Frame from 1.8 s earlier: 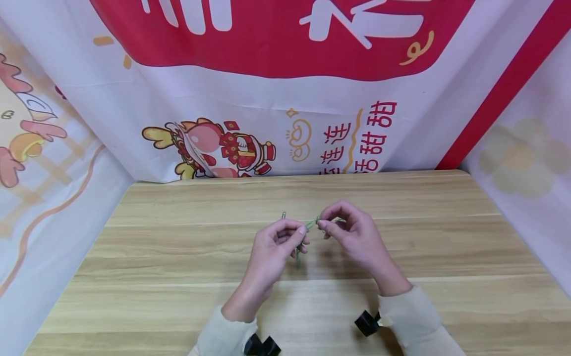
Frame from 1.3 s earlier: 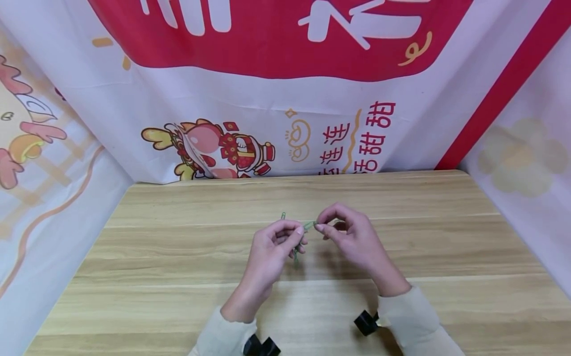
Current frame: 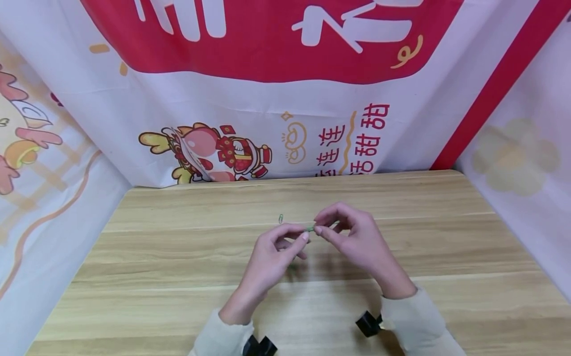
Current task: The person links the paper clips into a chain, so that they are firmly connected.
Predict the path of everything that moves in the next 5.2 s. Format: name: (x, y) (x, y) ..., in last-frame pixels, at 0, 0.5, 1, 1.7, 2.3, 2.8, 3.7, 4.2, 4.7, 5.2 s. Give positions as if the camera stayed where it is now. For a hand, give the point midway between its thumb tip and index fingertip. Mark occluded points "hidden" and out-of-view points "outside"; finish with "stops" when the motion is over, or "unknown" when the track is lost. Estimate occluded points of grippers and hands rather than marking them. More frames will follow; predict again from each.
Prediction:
green paper clip: hidden hidden (361, 244) (360, 246) (330, 225) (318, 227) (312, 230) (318, 226) (315, 236) (303, 220)
right hand: (312, 224) (341, 219) (355, 242) (354, 244) (329, 222) (318, 224) (313, 229) (320, 224) (316, 229) (354, 214)

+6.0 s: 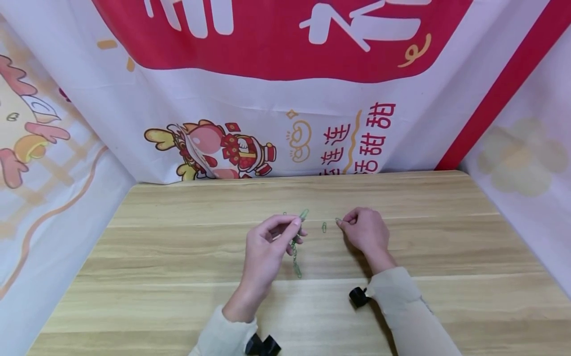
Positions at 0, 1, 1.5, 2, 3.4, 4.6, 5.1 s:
green paper clip: (303, 215) (306, 219) (307, 219) (307, 220) (309, 226) (311, 226) hidden
green paper clip: (339, 220) (335, 216) (329, 215) (325, 218) (315, 222) (319, 222) (317, 229)
left hand: (297, 221) (299, 224) (300, 225) (300, 225) (303, 229) (304, 229) (310, 233)
right hand: (337, 222) (335, 213) (327, 210) (326, 213) (314, 221) (319, 223) (317, 229)

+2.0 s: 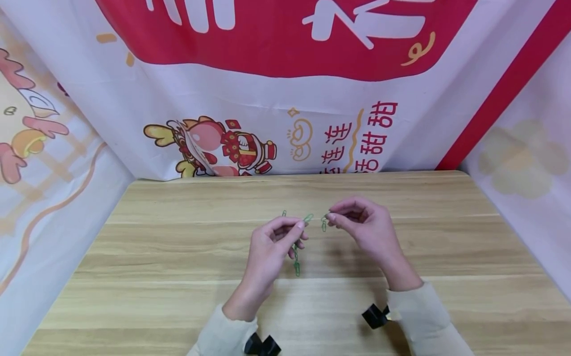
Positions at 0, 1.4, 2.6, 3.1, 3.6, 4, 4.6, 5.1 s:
green paper clip: (326, 218) (316, 221) (320, 221) (318, 229) (307, 219) stops
left hand: (300, 224) (303, 228) (304, 229) (311, 232) (301, 226) (299, 223) stops
right hand: (326, 213) (315, 220) (319, 222) (317, 229) (324, 218) (320, 222) (322, 227) (322, 217)

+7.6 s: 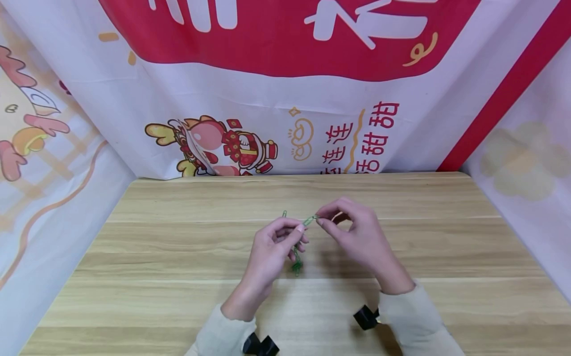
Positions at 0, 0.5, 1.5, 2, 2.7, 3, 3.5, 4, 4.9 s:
green paper clip: (315, 218) (313, 224) (294, 213) (300, 217) (303, 221) (301, 220) (301, 222) (302, 223) hidden
green paper clip: hidden hidden hidden (307, 233) (311, 219) (310, 220) stops
left hand: (301, 228) (309, 228) (288, 217) (294, 222) (297, 225) stops
right hand: (314, 218) (314, 217) (290, 244) (301, 233) (311, 218) (310, 219) (306, 221) (307, 223) (310, 219)

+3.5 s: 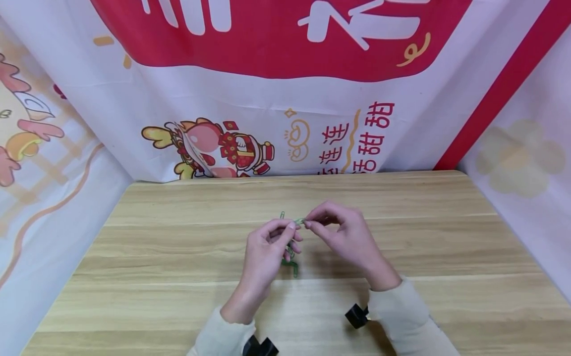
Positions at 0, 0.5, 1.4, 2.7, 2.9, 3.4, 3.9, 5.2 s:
green paper clip chain: (291, 260) (291, 260) (290, 261) (276, 256) (277, 256) (277, 258) (282, 258) (285, 259)
green paper clip: (303, 221) (306, 224) (304, 224) (277, 209) (277, 209) (280, 212) (290, 217) (294, 223)
green paper clip: (282, 215) (282, 215) (282, 215) (282, 215) (283, 215) (293, 225) (303, 217) (298, 218)
left hand: (293, 226) (294, 226) (293, 228) (270, 215) (271, 214) (275, 217) (285, 222) (290, 227)
right hand: (302, 222) (304, 224) (307, 219) (277, 215) (279, 216) (288, 219) (304, 212) (296, 219)

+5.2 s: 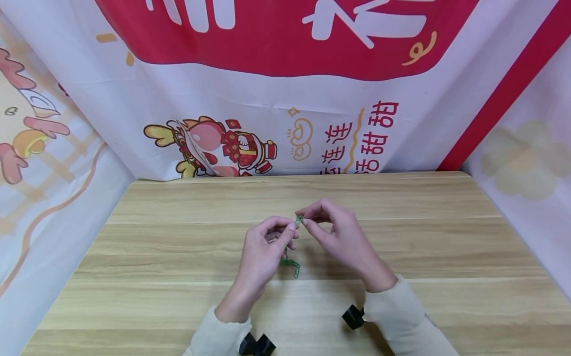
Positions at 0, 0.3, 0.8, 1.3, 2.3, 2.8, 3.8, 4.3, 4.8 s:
green paper clip chain: (287, 259) (287, 259) (286, 260) (290, 263) (300, 223) (281, 221) (284, 236) (299, 245) (311, 249)
left hand: (293, 227) (293, 226) (290, 223) (299, 229) (297, 164) (264, 160) (230, 191) (270, 201) (297, 209)
right hand: (299, 219) (300, 219) (307, 213) (304, 219) (288, 259) (303, 256) (340, 239) (328, 216) (326, 210)

